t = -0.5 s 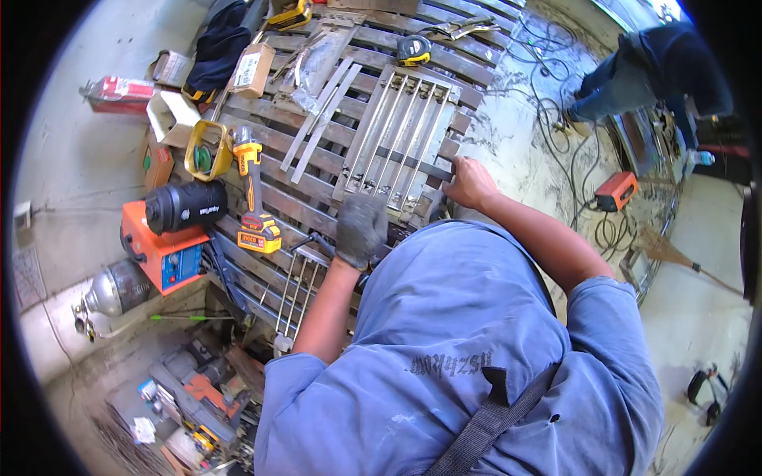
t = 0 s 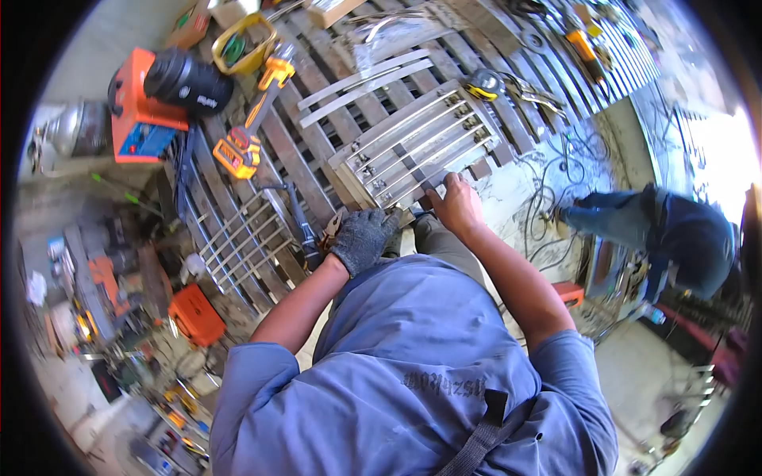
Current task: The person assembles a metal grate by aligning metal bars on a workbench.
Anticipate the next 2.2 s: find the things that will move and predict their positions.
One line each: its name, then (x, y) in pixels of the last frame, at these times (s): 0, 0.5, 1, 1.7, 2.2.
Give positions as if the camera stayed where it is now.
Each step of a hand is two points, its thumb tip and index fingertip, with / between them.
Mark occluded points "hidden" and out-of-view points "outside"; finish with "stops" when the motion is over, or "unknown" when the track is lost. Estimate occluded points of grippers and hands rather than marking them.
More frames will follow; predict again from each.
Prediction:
left hand: (387, 237)/(397, 212) (388, 230)/(395, 208) (390, 231)/(396, 206) (396, 232)/(397, 205) (413, 239)/(394, 205)
right hand: (431, 192)/(449, 184) (429, 189)/(446, 182) (429, 190)/(447, 182) (421, 208)/(426, 195) (433, 170)/(432, 154)

